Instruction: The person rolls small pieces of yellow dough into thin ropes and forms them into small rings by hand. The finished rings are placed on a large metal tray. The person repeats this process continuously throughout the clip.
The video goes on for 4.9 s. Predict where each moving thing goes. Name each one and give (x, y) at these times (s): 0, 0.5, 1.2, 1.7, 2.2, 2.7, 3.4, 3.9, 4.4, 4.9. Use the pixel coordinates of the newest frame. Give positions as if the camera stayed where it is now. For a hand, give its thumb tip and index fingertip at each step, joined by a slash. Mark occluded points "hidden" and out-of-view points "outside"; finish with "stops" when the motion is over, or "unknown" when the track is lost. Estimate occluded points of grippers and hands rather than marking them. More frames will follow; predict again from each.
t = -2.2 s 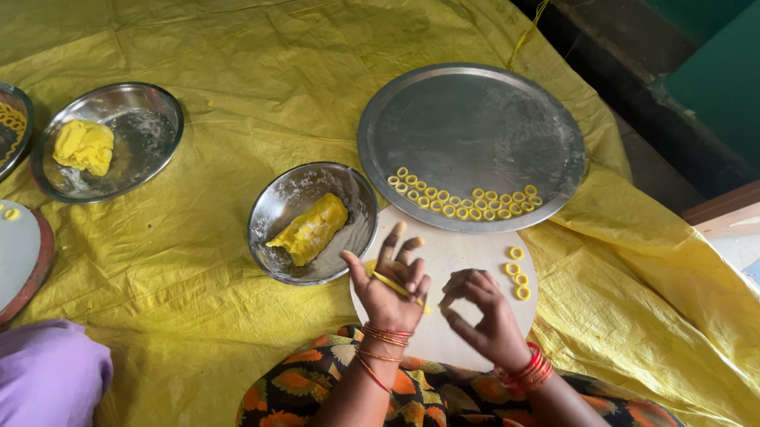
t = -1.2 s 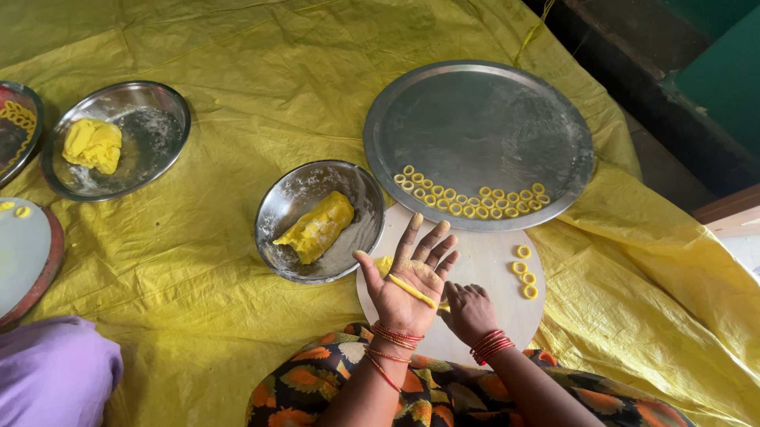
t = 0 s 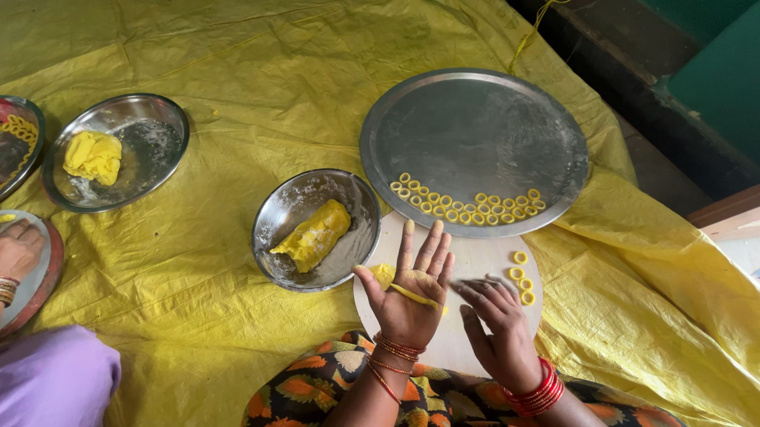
small yellow dough piece (rope/ring): (414, 297) (409, 295) (410, 309) (423, 308) (396, 312) (403, 315) (431, 303) (401, 311) (431, 308) (418, 312)
left hand: (351, 265)/(412, 220) (349, 270)/(408, 219) (351, 271)/(407, 222) (373, 276)/(431, 234) (345, 267)/(396, 219) (358, 274)/(413, 231) (372, 266)/(431, 231) (349, 264)/(405, 219) (384, 277)/(442, 240) (363, 271)/(421, 229)
right hand: (464, 308)/(455, 282) (416, 358)/(440, 280) (426, 369)/(435, 284) (424, 350)/(448, 271) (417, 388)/(418, 300) (431, 362)/(423, 293) (458, 312)/(451, 293) (407, 393)/(412, 305) (431, 353)/(450, 270) (429, 374)/(433, 288)

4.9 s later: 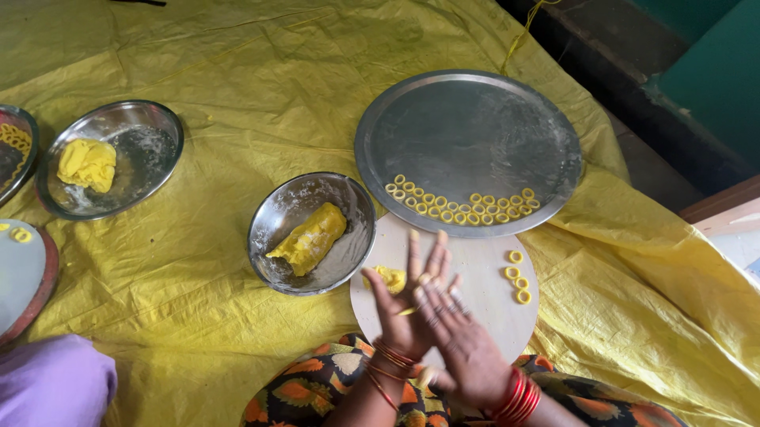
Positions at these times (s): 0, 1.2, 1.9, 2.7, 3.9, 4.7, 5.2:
small yellow dough piece (rope/ring): (410, 311) (392, 313) (401, 313) (420, 307) (396, 303) (408, 307) (452, 288)
left hand: (355, 271)/(412, 228) (350, 265)/(396, 223) (351, 266)/(407, 225) (374, 276)/(433, 235) (352, 265)/(404, 223) (355, 263)/(408, 226) (415, 261)/(457, 267)
right hand: (421, 373)/(424, 287) (407, 402)/(405, 313) (447, 387)/(418, 299) (420, 361)/(440, 278) (404, 378)/(412, 294) (437, 320)/(432, 300) (484, 291)/(485, 275)

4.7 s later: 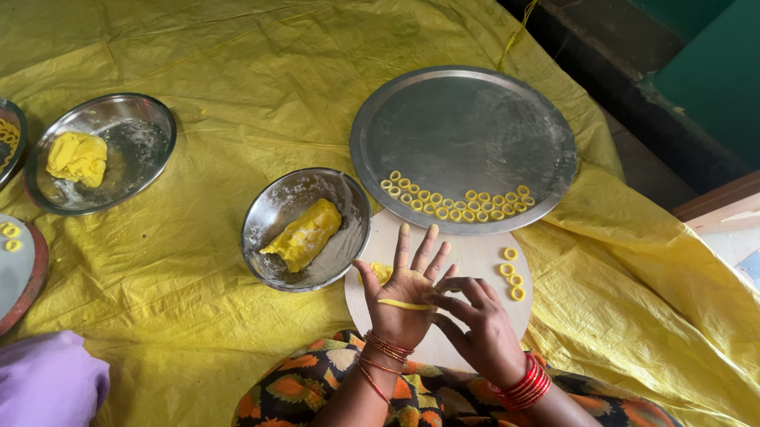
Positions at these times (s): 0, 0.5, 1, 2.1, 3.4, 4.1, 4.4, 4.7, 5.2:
small yellow dough piece (rope/ring): (407, 305) (451, 285) (467, 272) (465, 282) (464, 296) (462, 301) (462, 301) (462, 305) (465, 299)
left hand: (354, 260)/(407, 223) (414, 258)/(457, 264) (438, 277)/(438, 254) (444, 276)/(441, 260) (456, 286)/(454, 269) (456, 293)/(456, 272) (456, 297)/(453, 272) (457, 296)/(455, 272) (463, 301)/(456, 274)
right hand: (436, 318)/(431, 298) (483, 289)/(484, 273) (495, 279)/(487, 267) (495, 277)/(492, 258) (475, 296)/(474, 284) (470, 302)/(475, 280) (469, 302)/(474, 280) (475, 306)/(472, 285) (475, 302)/(468, 271)

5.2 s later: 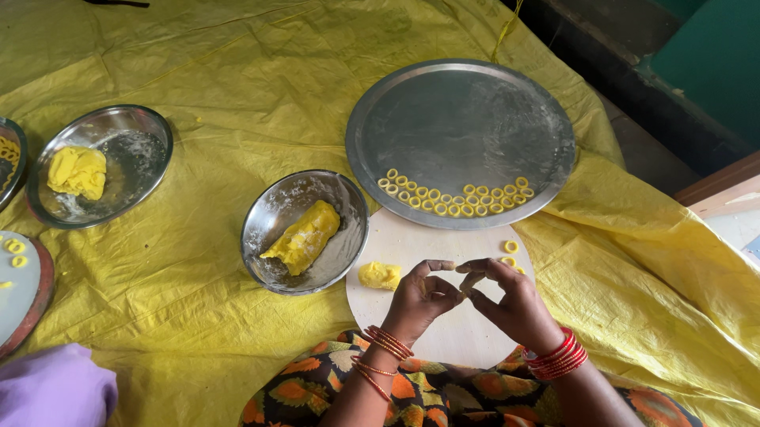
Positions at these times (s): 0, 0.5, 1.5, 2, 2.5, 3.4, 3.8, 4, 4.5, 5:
small yellow dough piece (rope/ring): (462, 294) (462, 294) (429, 264) (449, 283) (456, 297) (457, 288) stops
left hand: (460, 296)/(453, 269) (460, 296)/(455, 272) (423, 265)/(421, 253) (441, 279)/(442, 258) (455, 294)/(451, 265) (451, 285)/(448, 265) stops
right hand: (472, 296)/(463, 266) (483, 288)/(476, 264) (441, 312)/(434, 276) (464, 292)/(459, 269) (467, 302)/(465, 283) (469, 287)/(462, 266) (469, 291)/(464, 279) (469, 295)/(465, 274) stops

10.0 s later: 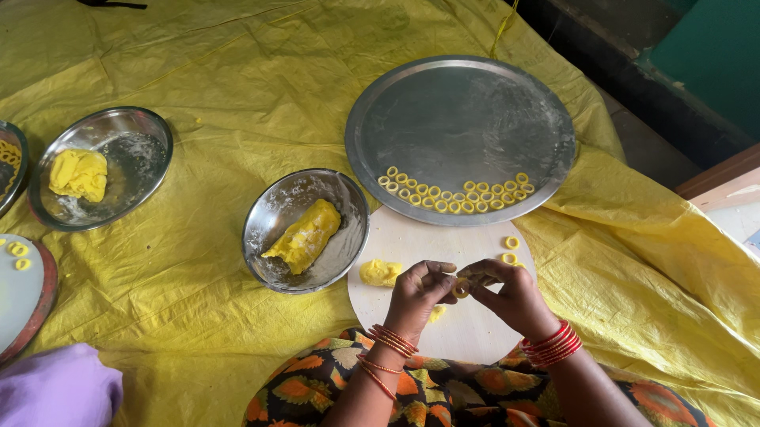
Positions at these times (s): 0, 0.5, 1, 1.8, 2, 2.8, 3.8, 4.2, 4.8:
right hand: (468, 287)/(464, 271) (476, 273)/(466, 250) (469, 287)/(463, 262) (471, 283)/(464, 257) (470, 283)/(463, 257) (471, 283)/(466, 258) (473, 290)/(466, 265) stops

